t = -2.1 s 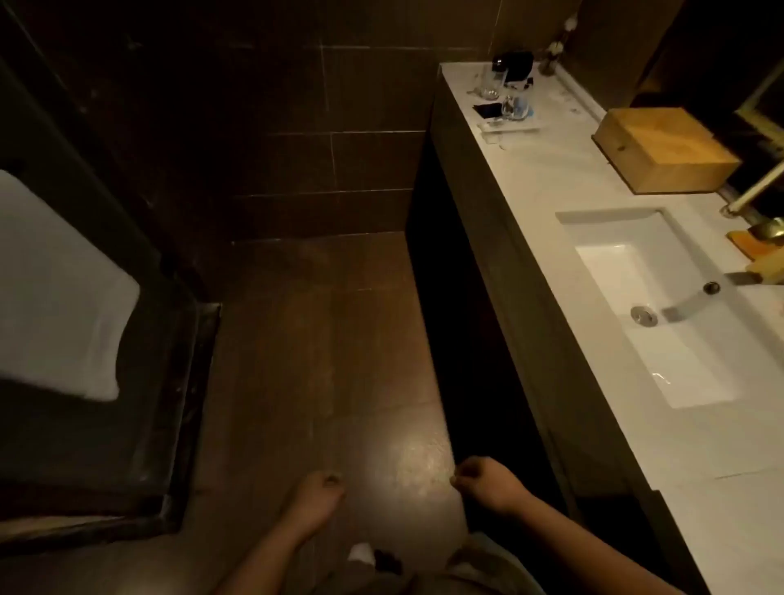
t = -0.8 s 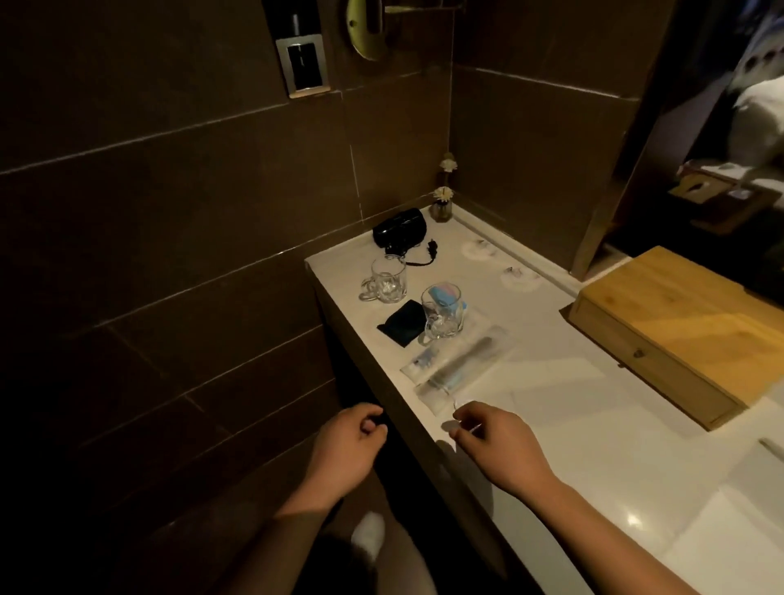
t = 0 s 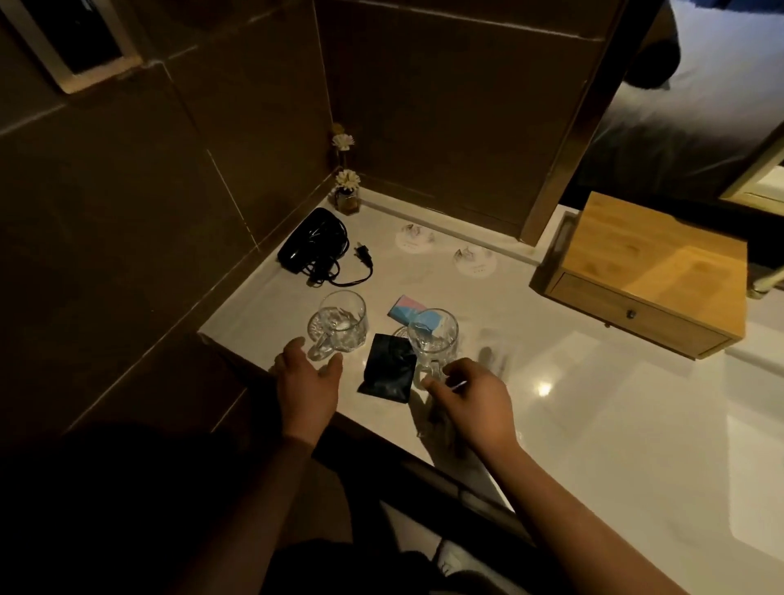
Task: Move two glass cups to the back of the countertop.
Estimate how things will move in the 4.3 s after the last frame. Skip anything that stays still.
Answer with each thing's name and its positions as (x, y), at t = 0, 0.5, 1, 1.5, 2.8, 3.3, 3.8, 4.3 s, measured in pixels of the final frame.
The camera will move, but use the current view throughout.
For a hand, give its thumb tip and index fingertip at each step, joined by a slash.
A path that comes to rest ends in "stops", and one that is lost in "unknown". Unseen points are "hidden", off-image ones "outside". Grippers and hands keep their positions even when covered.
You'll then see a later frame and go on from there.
clear glass mug: (343, 321) (343, 321) (345, 315) (377, 256) (413, 215) (417, 217) (418, 219) (413, 208)
clear glass mug: (432, 340) (434, 335) (444, 316) (470, 281) (489, 248) (495, 238) (486, 238) (485, 242)
left hand: (338, 361)/(305, 345) (334, 344)/(335, 345) (338, 337)/(337, 347) (362, 276)/(368, 274) (406, 229)/(408, 227) (410, 233)/(413, 233) (410, 234)/(411, 235) (407, 229)/(408, 222)
right hand: (427, 377)/(441, 378) (437, 368)/(444, 377) (457, 341)/(460, 350) (479, 302)/(480, 310) (489, 264)/(490, 271) (494, 254)/(494, 259) (481, 259)/(482, 261) (477, 263)/(479, 264)

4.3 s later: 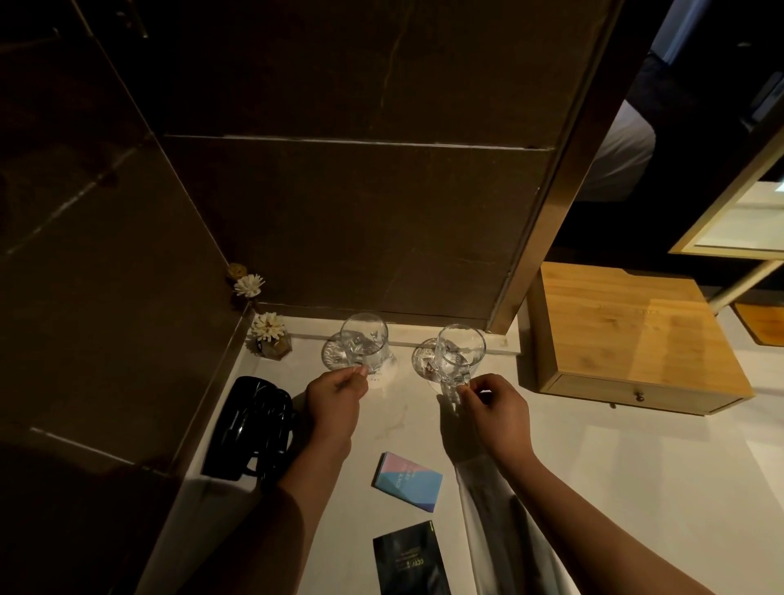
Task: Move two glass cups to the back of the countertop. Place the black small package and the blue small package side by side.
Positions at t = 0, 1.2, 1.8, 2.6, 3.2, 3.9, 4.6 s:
black sachet: (410, 563) (410, 563) (410, 563) (410, 563) (410, 563) (426, 579) (399, 559)
left hand: (367, 373)/(366, 365) (368, 375)/(365, 372) (368, 376)/(364, 372) (369, 379)/(364, 374) (375, 447)/(372, 428) (451, 588)/(414, 520) (427, 590)/(380, 514)
right hand: (462, 386)/(465, 389) (459, 384)/(461, 384) (465, 393)/(466, 395) (454, 387)/(456, 391) (489, 421)/(490, 412) (483, 555)/(476, 522) (418, 516)/(422, 472)

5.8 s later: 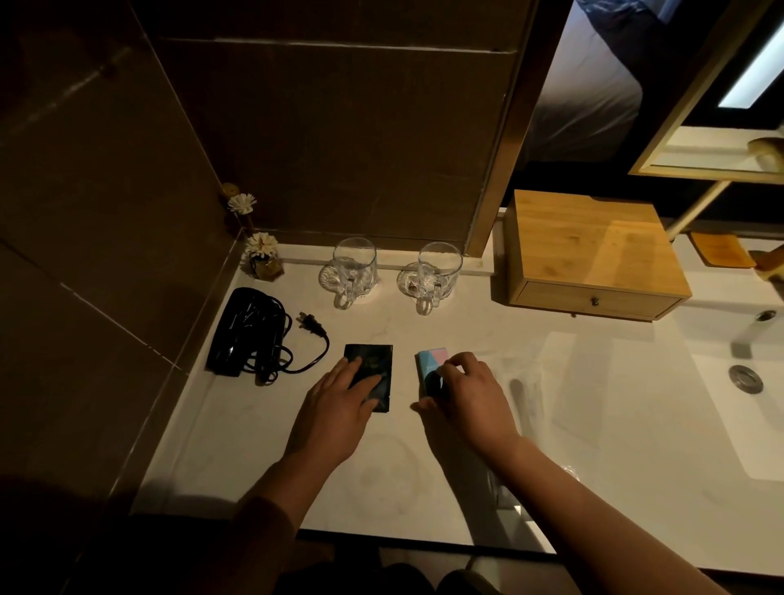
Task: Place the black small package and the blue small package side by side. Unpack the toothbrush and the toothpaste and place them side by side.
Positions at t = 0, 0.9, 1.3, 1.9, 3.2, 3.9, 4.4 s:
black sachet: (369, 375) (391, 361) (395, 358) (373, 345) stops
blue and pink small package: (432, 369) (451, 358) (451, 353) (424, 340) stops
wrapped toothbrush kit: hidden hidden hidden hidden (497, 428) (475, 417) (369, 417)
wrapped comb: (521, 411) (521, 411) (521, 411) (521, 411) (552, 443) (604, 435) (525, 427)
left hand: (371, 400)/(374, 374) (394, 387)/(393, 361) (398, 380)/(398, 356) (375, 370)/(375, 347) (526, 454)/(485, 427) (471, 435)/(476, 437) (379, 436)/(377, 403)
right hand: (420, 400)/(438, 374) (443, 380)/(452, 364) (445, 376)/(452, 359) (415, 362)/(428, 341) (537, 445)/(553, 441) (583, 416)/(587, 425) (499, 405)/(487, 397)

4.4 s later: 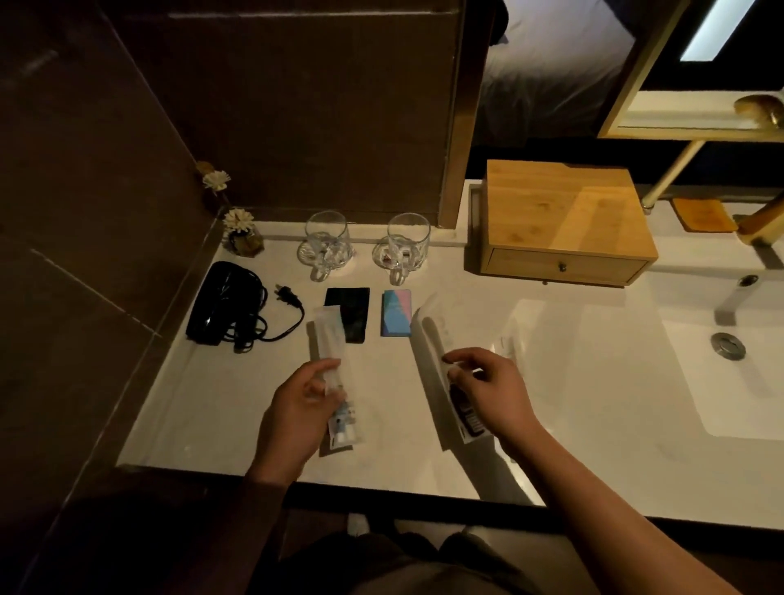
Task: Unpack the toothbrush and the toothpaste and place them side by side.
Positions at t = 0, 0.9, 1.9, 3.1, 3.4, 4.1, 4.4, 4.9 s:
wrapped toothbrush kit: (334, 378) (255, 395) (292, 414) stops
wrapped comb: (453, 372) (442, 350) (427, 398) (409, 397) stops
wrapped toothbrush kit: (507, 362) (507, 362) (507, 362) (483, 376) (432, 336) (363, 423) (361, 426) (338, 420)
left hand: (342, 394)/(340, 364) (290, 375)/(290, 372) (287, 375)/(287, 371) (306, 402)/(301, 377) (307, 404)/(302, 376) (303, 403)/(297, 375) stops
right hand: (456, 365)/(444, 357) (443, 328)/(444, 336) (434, 400)/(435, 392) (483, 363)/(485, 378) (432, 337)/(439, 340) (382, 398)/(379, 382) (372, 405)/(364, 383) (351, 406)/(344, 383)

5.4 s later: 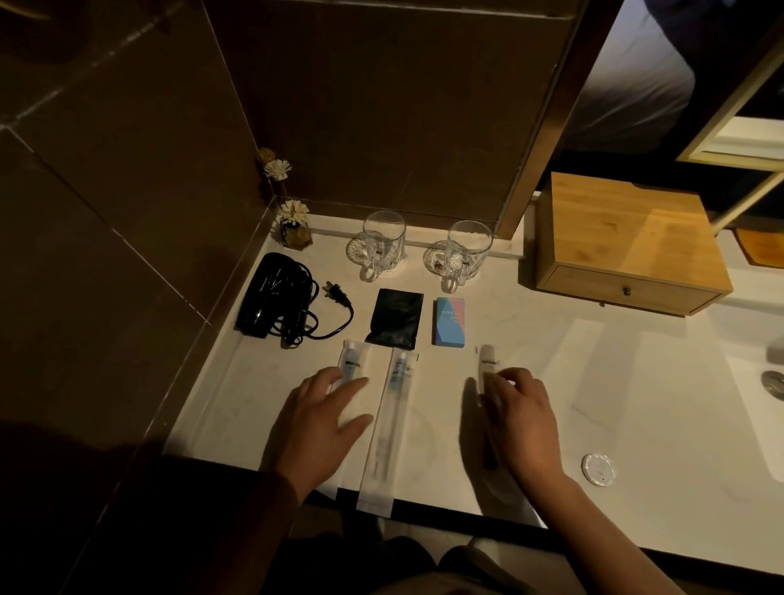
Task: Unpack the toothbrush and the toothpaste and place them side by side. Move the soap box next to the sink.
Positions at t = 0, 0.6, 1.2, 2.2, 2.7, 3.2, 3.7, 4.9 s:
wrapped comb: (492, 415) (458, 428) (449, 427) (446, 403) stops
small round white soap: (598, 469) (598, 469) (598, 469) (603, 451) (601, 466) (688, 392) (777, 282) (765, 245)
left hand: (366, 416)/(359, 376) (389, 429)/(385, 383) (399, 437)/(392, 383) (474, 430)/(478, 398) (554, 408)/(554, 380) (621, 358)/(616, 329) (624, 342)/(606, 323) (620, 336)/(598, 323)
right hand: (488, 402)/(485, 384) (457, 422)/(457, 425) (441, 420)/(441, 415) (585, 442)/(583, 428) (594, 473)/(608, 458) (677, 395)/(689, 395) (766, 287)/(781, 291) (767, 248)/(780, 254)

